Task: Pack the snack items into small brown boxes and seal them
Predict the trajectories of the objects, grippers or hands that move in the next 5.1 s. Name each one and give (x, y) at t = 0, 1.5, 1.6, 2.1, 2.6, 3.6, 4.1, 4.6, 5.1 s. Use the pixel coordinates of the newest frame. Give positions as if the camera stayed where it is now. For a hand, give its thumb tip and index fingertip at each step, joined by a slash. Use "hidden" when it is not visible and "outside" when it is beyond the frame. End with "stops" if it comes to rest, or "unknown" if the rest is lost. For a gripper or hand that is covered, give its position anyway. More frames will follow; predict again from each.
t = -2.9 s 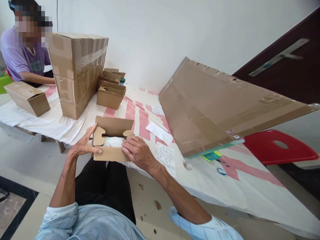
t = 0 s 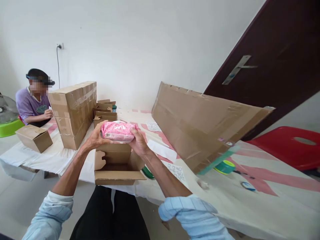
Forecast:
small open brown cardboard box: (118, 167) (118, 167) (118, 167) (118, 167) (118, 167) (118, 167) (118, 167) (123, 157) (104, 126)
pink snack packet: (118, 131) (122, 113) (120, 114) (109, 133) (108, 131) (112, 123) (119, 117) stops
green utility knife: (148, 173) (148, 173) (148, 173) (148, 162) (145, 162) (145, 162) (146, 164) (147, 167) (145, 161)
right hand: (130, 126)/(123, 127) (134, 114)/(132, 105) (137, 116)/(134, 108) (142, 162)/(141, 157) (145, 168)/(142, 162) (148, 169)/(143, 161) (146, 168)/(143, 163) stops

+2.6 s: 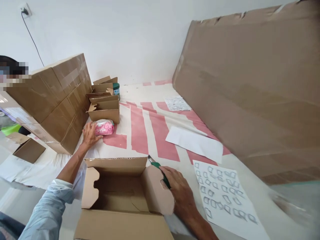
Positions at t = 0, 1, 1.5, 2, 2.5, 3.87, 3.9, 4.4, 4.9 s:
small open brown cardboard box: (125, 199) (125, 199) (125, 199) (122, 178) (96, 122) (97, 109) stops
pink snack packet: (104, 127) (109, 114) (115, 105) stops
green utility knife: (161, 172) (161, 171) (164, 176) (165, 181) (160, 171) (160, 164) (160, 165) (167, 173) (167, 173)
blank white paper slip: (195, 143) (195, 143) (195, 143) (195, 143) (195, 143) (195, 143) (195, 143) (195, 133) (203, 120)
left hand: (103, 136)/(100, 124) (108, 116)/(109, 113) (69, 216)/(74, 162) (98, 195)/(95, 156) (89, 143)/(82, 139) (114, 127)/(110, 122) (114, 129)/(110, 123) (111, 167)/(111, 157) (107, 173)/(105, 163)
right hand: (161, 178)/(156, 168) (166, 179)/(158, 166) (164, 178)/(158, 169) (162, 178)/(157, 171) (162, 176)/(159, 168) (160, 171)/(156, 164) (160, 170)/(157, 164) (190, 140)/(188, 141) (212, 126)/(204, 131)

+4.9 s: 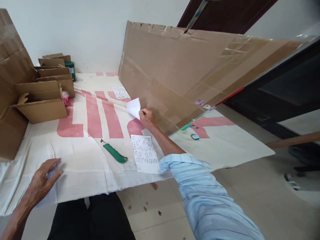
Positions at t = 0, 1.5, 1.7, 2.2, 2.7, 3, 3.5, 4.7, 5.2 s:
blank white paper slip: (134, 108) (129, 120) stops
left hand: (62, 171)/(61, 161) (64, 185)/(61, 173) (68, 184)/(65, 172) (115, 180)/(114, 173) (133, 176)/(130, 172) (127, 174)/(127, 177) (131, 181)/(129, 185) (131, 183)/(129, 189) (139, 187)/(141, 184)
right hand: (138, 112)/(135, 116) (156, 167)/(158, 159) (162, 166)/(161, 159) (171, 168)/(169, 160) (144, 185)/(138, 171) (137, 185)/(131, 173) (130, 180)/(126, 176) (131, 184)/(130, 188) (153, 171)/(151, 174)

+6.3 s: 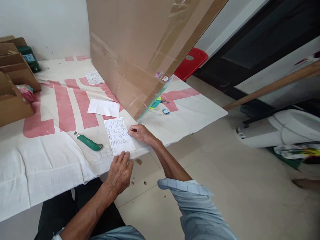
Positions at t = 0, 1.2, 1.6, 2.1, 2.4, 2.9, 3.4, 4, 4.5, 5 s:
green utility knife: (89, 142) (89, 142) (89, 142) (89, 142) (89, 142) (89, 142) (89, 142) (88, 151) (78, 159) (70, 169)
left hand: (127, 170)/(132, 161) (127, 170)/(134, 161) (126, 170)/(133, 160) (127, 171)/(132, 161) (125, 173)/(130, 162) (125, 175)/(128, 164) (131, 194)/(131, 187) outside outside unknown
right hand: (128, 133)/(130, 135) (128, 135)/(127, 137) (129, 134)/(126, 135) (130, 133)/(126, 134) (130, 134)/(127, 134) (132, 133)/(128, 132) (128, 142)/(127, 139) (86, 165)/(86, 158) (78, 170)/(78, 164) (75, 175)/(76, 166)

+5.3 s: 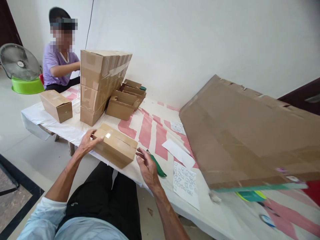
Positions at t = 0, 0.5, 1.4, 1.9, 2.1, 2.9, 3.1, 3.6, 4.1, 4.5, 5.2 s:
small taped brown box with label: (115, 145) (121, 150) (131, 151) (136, 149) (137, 149) (138, 149) (138, 149) (163, 147) (175, 150) (177, 148) (180, 148)
left hand: (102, 137)/(97, 131) (104, 156)/(107, 137) (121, 163)/(121, 138) (134, 167)/(134, 141) (136, 168)/(136, 142) (137, 169)/(138, 143) (137, 169)/(138, 142) (134, 158)/(132, 135) (135, 151)/(134, 130) (135, 151)/(136, 130) (138, 154)/(136, 131)
right hand: (138, 156)/(138, 148) (143, 156)/(144, 147) (162, 153)/(158, 152) (141, 146)/(135, 146) (142, 146)/(137, 148) (140, 147)/(138, 151) (143, 147)/(142, 153) (222, 176)/(220, 178) (196, 187)/(193, 188) (187, 184)/(185, 185) (183, 184)/(182, 184)

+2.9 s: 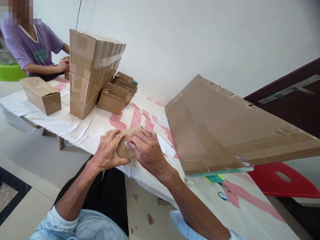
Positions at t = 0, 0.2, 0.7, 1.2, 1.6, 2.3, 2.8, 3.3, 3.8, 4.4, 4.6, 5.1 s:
small taped brown box with label: (130, 143) (130, 142) (132, 139) (134, 137) (136, 137) (137, 137) (136, 137) (134, 137) (121, 136) (136, 141) (138, 141) (137, 144)
left hand: (126, 162)/(128, 136) (126, 162)/(128, 136) (124, 151)/(123, 128) (125, 144)/(125, 124) (126, 144)/(127, 123) (128, 147)/(127, 124) (127, 147)/(127, 126) (126, 146)/(123, 124) (108, 142)/(107, 119) (126, 154)/(129, 129) (130, 158)/(135, 132) (127, 160)/(134, 135)
right hand: (130, 140)/(128, 144) (134, 141)/(132, 146) (198, 164)/(196, 166) (175, 174)/(172, 175) (168, 172)/(166, 173) (165, 172)/(164, 172) (173, 172)/(169, 172) (187, 171)/(179, 173) (196, 171)/(184, 175) (174, 154)/(169, 153) (157, 146)/(148, 144) (145, 145)/(138, 145)

